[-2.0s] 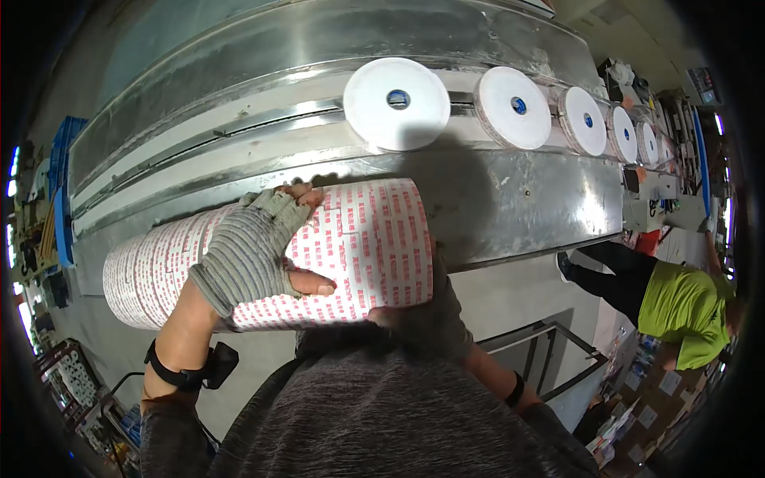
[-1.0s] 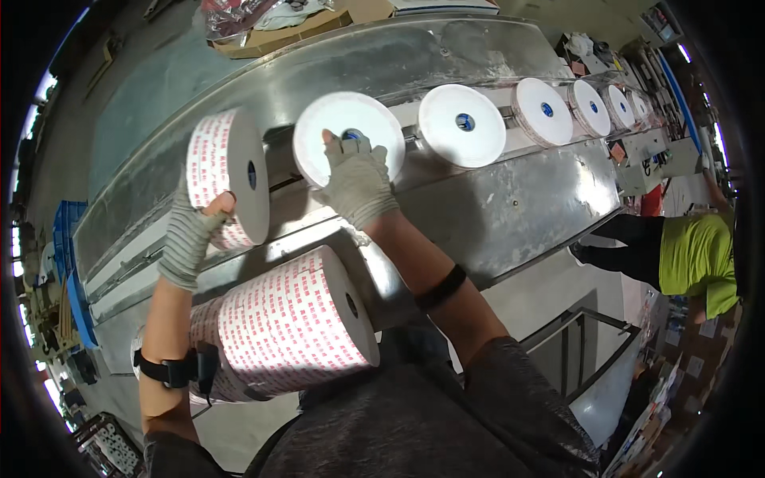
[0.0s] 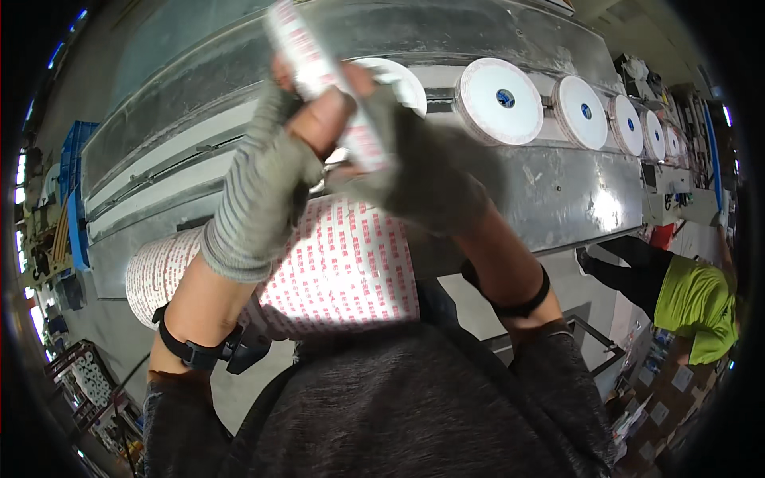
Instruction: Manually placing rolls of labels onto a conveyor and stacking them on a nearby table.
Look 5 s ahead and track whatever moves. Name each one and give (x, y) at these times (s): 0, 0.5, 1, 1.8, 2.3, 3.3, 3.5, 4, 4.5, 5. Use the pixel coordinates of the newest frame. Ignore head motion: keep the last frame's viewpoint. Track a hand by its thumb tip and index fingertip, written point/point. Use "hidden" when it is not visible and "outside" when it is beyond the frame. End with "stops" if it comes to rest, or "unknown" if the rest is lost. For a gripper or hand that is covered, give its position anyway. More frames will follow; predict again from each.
first stack of red-printed label rolls: (293, 269) (284, 259) (247, 264) (253, 269) (253, 269) (233, 258) (224, 261) (235, 256) (186, 256) (186, 250)
white label roll: hidden hidden (428, 151) (275, 89) (297, 90) (497, 105) (497, 105) (497, 105) hidden hidden
white label roll: hidden hidden hidden hidden hidden hidden (377, 214) (344, 102) stops
white label roll: hidden hidden hidden hidden hidden hidden hidden hidden (295, 185) (249, 128)
left hand: (321, 99)/(335, 69) (332, 308)/(303, 201) (321, 295)/(304, 167) (262, 83)/(266, 85) (247, 145)/(233, 95) (314, 292)/(294, 204) (313, 295)/(296, 211) (281, 290)/(258, 207) (270, 291)/(252, 203) (236, 273)/(218, 203)
right hand: (350, 208)/(353, 108) (364, 319)/(395, 230) (417, 189)/(418, 145) (289, 151)/(332, 82) (298, 160)/(318, 97) (316, 301)/(346, 223) (388, 245)/(387, 197) (305, 207)/(325, 161) (329, 217)/(342, 171) (263, 277)/(278, 229)

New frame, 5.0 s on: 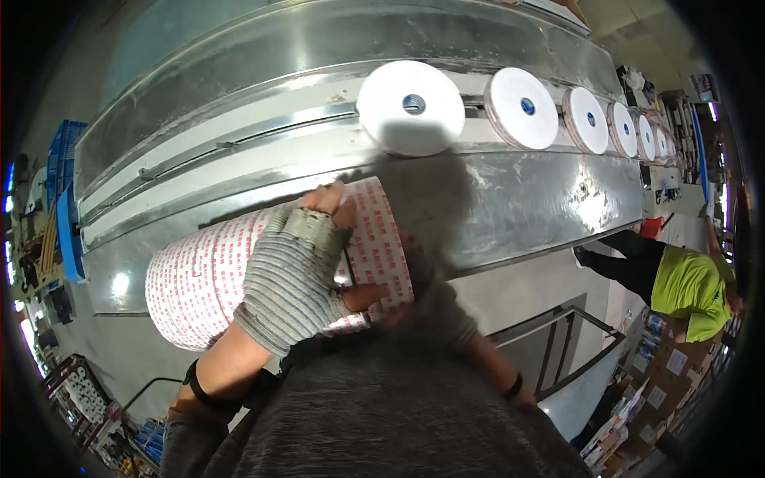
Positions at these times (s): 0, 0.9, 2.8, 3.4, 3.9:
first stack of red-printed label rolls: (275, 265) (243, 267) (175, 274) (156, 294) (148, 284)
white label roll: hidden hidden hidden (243, 230) (173, 164)
left hand: (377, 292)/(350, 200) (318, 308)/(296, 214) (186, 307)/(157, 236) (197, 339)/(177, 279) (177, 222)/(154, 137)
right hand: (389, 293)/(396, 233) (326, 327)/(347, 244) (266, 205)/(272, 172) (251, 268)/(268, 218) (181, 181)/(207, 128)

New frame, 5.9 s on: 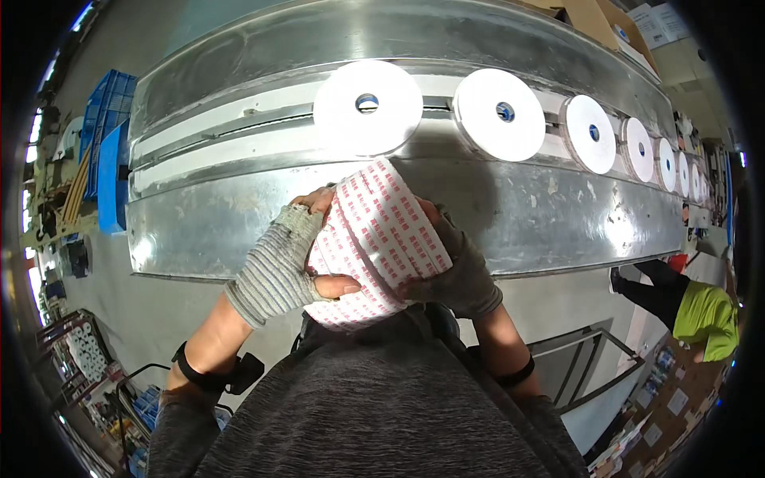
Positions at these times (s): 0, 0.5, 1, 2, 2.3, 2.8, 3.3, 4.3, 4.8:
first stack of red-printed label rolls: (365, 251) (356, 271) (356, 271) (183, 246) (174, 247) (156, 246) (152, 236) outside outside
white label roll: hidden (406, 70) (323, 97) (312, 101) (312, 101) hidden hidden hidden hidden
white label roll: hidden hidden (216, 126) (231, 120) (231, 120) hidden hidden hidden hidden
white label roll: hidden hidden hidden (223, 183) (220, 135) (198, 129) (198, 129) hidden hidden
white label roll: hidden hidden hidden hidden hidden (172, 189) (165, 164) hidden hidden
left hand: (359, 298)/(336, 193) (408, 215)/(370, 66) (255, 178)/(233, 119) (173, 284)/(180, 253) (145, 273)/(163, 251) (138, 267)/(160, 252) (135, 259)/(154, 238) outside/(528, 465) (487, 467)/(484, 457)
right hand: (396, 289)/(416, 202) (465, 132)/(443, 115) (332, 161)/(338, 108) (222, 233)/(229, 156) (210, 181)/(214, 149) (173, 215)/(175, 174) (156, 207)/(164, 174) outside outside

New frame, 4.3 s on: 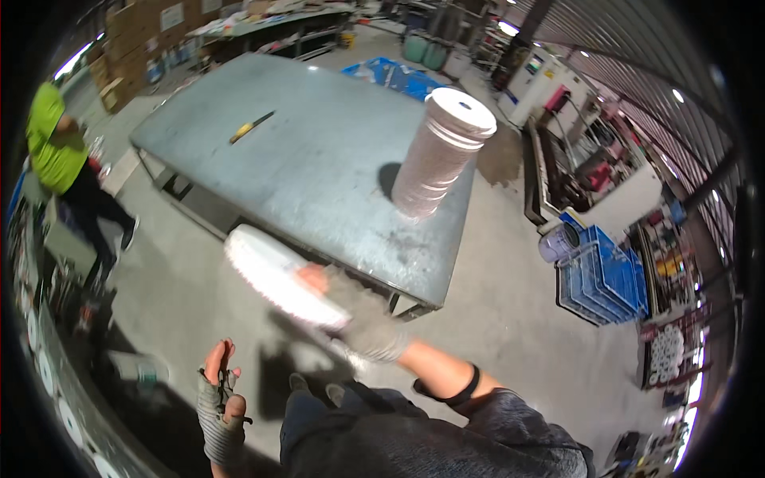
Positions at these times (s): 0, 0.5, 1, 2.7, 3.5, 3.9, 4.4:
first stack of red-printed label rolls: (285, 277) (489, 82) hidden hidden hidden hidden hidden
second stack of red-printed label rolls: (439, 155) (439, 155) (455, 165) outside outside outside outside
white label roll: hidden hidden hidden hidden hidden (183, 446) outside
left hand: (237, 396)/(214, 341) (321, 202)/(323, 208) (380, 200)/(388, 210) outside (206, 455)/outside (200, 449)/outside (211, 439)/(201, 476)
right hand: (319, 318)/(302, 271) (476, 106)/(498, 76) (528, 135)/(529, 125) (197, 399)/(165, 421) (207, 400)/(171, 421) (204, 423)/(173, 442) outside

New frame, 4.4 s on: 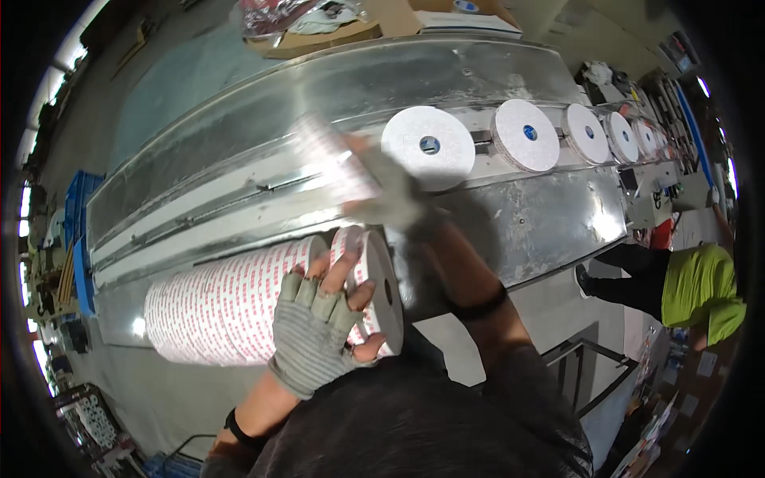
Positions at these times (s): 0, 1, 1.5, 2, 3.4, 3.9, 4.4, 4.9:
second stack of red-printed label rolls: (269, 299) (269, 225) (267, 226) (278, 229) (248, 229) (244, 231) (246, 238) (224, 253)
white label roll: (337, 161) (513, 81) hidden hidden hidden hidden hidden hidden
white label roll: hidden (431, 199) (402, 199) (404, 108) hidden hidden hidden hidden
white label roll: hidden hidden hidden hidden (406, 89) (477, 77) stops
white label roll: hidden hidden hidden hidden hidden (328, 191) (366, 119) (387, 97)
left hand: (381, 338)/(364, 290) (387, 255)/(357, 189) (387, 247)/(368, 170) (364, 249)/(354, 179) (357, 243)/(330, 175) (324, 230)/(292, 162) (313, 252)/(285, 171) (298, 259)/(267, 182)
right hand: (343, 206)/(348, 154) (405, 272)/(416, 199) (390, 269)/(410, 190) (389, 156)/(416, 106) (367, 154)/(391, 104) (318, 272)/(344, 191) (340, 171)/(350, 133) (315, 190)/(335, 127)

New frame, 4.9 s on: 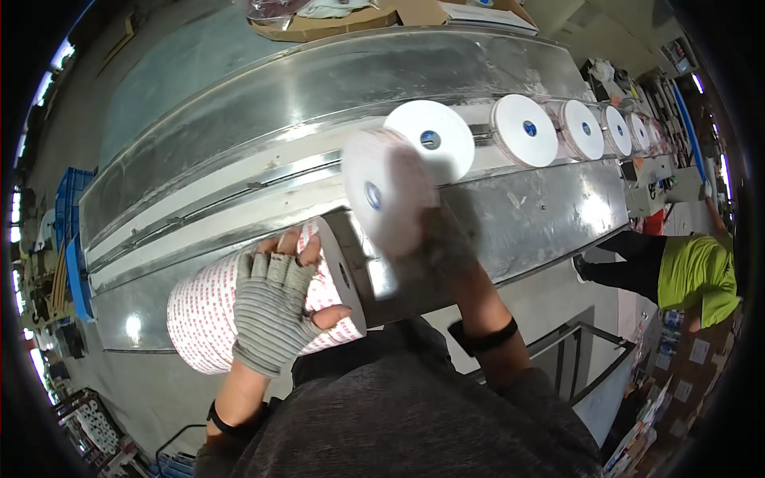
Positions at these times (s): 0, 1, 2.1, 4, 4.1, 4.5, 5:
white label roll: (388, 191) (373, 155) hidden hidden hidden hidden hidden
white label roll: hidden (329, 235) (272, 156) hidden hidden hidden hidden
white label roll: hidden hidden hidden (178, 167) (170, 172) (233, 145) (218, 134)
left hand: (349, 313)/(311, 236) (287, 355)/(250, 283) (232, 222)/(236, 180) (168, 199)/(175, 187) (162, 202)/(173, 193) (115, 209)/(127, 196) (182, 227)/(181, 175)
right hand: (356, 237)/(374, 168) (348, 255)/(347, 214) (335, 245)/(349, 203) (178, 218)/(191, 174) (180, 222)/(185, 187) (218, 195)/(227, 142) (157, 227)/(154, 164)

